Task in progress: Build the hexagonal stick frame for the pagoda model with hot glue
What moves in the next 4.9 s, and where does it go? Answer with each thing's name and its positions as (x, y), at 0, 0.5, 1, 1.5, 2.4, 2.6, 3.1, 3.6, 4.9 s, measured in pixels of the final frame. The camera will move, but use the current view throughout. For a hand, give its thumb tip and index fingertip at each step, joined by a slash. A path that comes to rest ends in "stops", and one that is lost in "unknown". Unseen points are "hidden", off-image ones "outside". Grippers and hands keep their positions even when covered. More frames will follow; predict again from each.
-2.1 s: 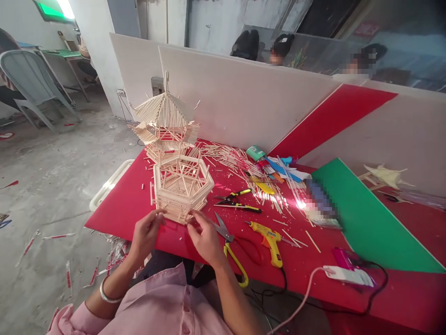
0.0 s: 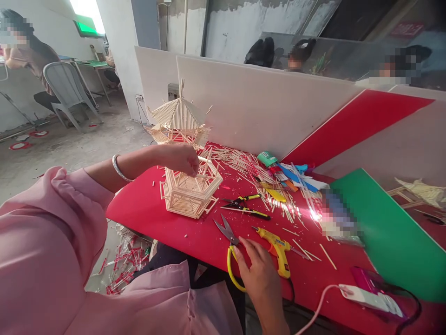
short wooden stick: (200, 168) (199, 170) (200, 170) (202, 173) (207, 177) (208, 176) (208, 176) (209, 176) (214, 174)
left hand: (191, 176)/(191, 177) (192, 176)/(192, 178) (194, 170)/(191, 173) (199, 166)/(194, 168) (204, 183)/(199, 181) (206, 180)/(199, 179) (209, 179)/(200, 177) (207, 178)/(201, 175) (212, 173)/(199, 174)
right hand: (236, 247)/(238, 237) (235, 247)/(236, 238) (214, 319)/(202, 303) unknown

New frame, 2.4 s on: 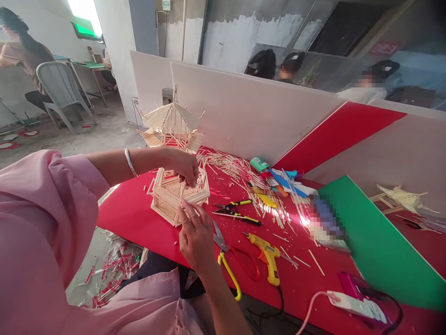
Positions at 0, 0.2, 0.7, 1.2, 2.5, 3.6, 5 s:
yellow hot glue gun: (266, 251) (266, 251) (266, 251) (266, 251) (266, 251) (254, 202) (242, 186)
left hand: (194, 189)/(189, 186) (196, 186)/(190, 184) (199, 185)/(191, 183) (197, 184)/(191, 181) (203, 179)/(189, 179) (202, 184)/(192, 179) (198, 182)/(194, 182)
right hand: (188, 226)/(177, 204) (187, 226)/(177, 204) (189, 227)/(178, 204) (192, 226)/(182, 206) (205, 233)/(197, 214) (231, 212)/(248, 216) (236, 192)/(244, 193)

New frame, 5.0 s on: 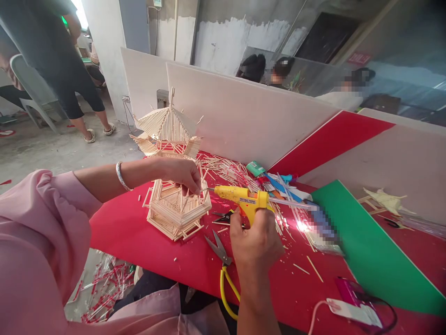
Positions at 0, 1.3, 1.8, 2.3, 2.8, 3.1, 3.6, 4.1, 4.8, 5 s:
yellow hot glue gun: (247, 200) (228, 207) (227, 205) (228, 208) (228, 208) (228, 208) (227, 205) (234, 209) (232, 212) (233, 212)
right hand: (241, 208)/(249, 209) (226, 215)/(231, 217) (224, 213)/(231, 215) (226, 216)/(233, 218) (225, 216)/(232, 217) (225, 216)/(232, 217) (222, 212)/(235, 206) (227, 214)/(239, 211) (226, 217)/(238, 215) (228, 219)/(237, 218)

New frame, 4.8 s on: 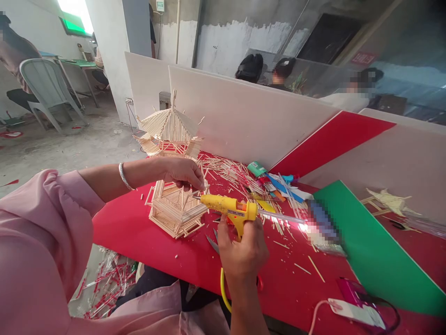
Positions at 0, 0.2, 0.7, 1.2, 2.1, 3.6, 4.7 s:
yellow hot glue gun: (232, 208) (233, 209) (238, 207) (235, 204) (235, 203) (268, 254) (265, 245)
left hand: (205, 192)/(198, 193) (205, 193)/(197, 194) (203, 193)/(195, 193) (204, 196)/(194, 193) (204, 195)/(194, 193) (228, 242)/(228, 247) (221, 247)/(214, 245)
right hand: (226, 214)/(237, 212) (228, 215)/(237, 215) (233, 213)/(247, 209) (230, 209)/(243, 206) (229, 210)/(243, 207) (273, 269)/(275, 259) (260, 251)/(268, 252)

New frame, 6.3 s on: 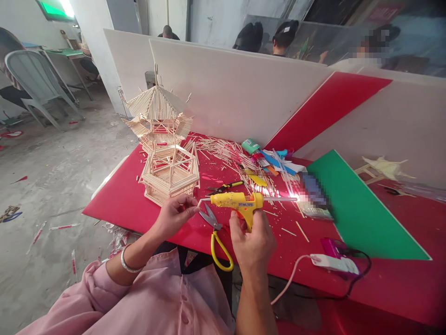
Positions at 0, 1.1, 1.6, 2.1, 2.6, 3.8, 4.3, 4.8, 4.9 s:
yellow hot glue gun: (240, 204) (242, 217) (242, 218) (245, 220) (245, 219) (241, 219) (242, 219) (271, 217) (271, 221)
short wooden stick: (199, 203) (197, 203) (197, 204) (197, 202) (197, 203) (197, 203) (198, 205) (199, 208) (202, 215)
left hand: (203, 208)/(197, 208) (195, 200)/(192, 199) stops
right hand: (236, 210)/(242, 215) (238, 223)/(245, 229) (240, 223)/(246, 229) (242, 224)/(248, 232) (241, 224)/(247, 231) (237, 224)/(244, 231) (239, 225)/(243, 231) (255, 219)/(271, 226) (258, 221)/(273, 230)

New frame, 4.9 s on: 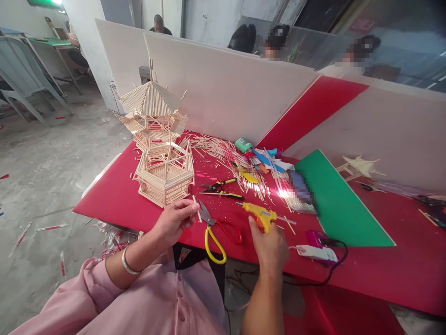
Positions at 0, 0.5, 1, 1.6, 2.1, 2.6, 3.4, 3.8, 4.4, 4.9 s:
short wooden stick: (197, 209) (197, 206) (186, 178) (173, 167) stops
left hand: (201, 205)/(196, 209) (199, 213)/(200, 209) (161, 179)/(162, 181) (170, 177)/(168, 169) (169, 175)/(168, 172) stops
right hand: (250, 216)/(263, 223) (195, 215)/(197, 213) (182, 178)/(182, 182) (178, 159)/(178, 169) stops

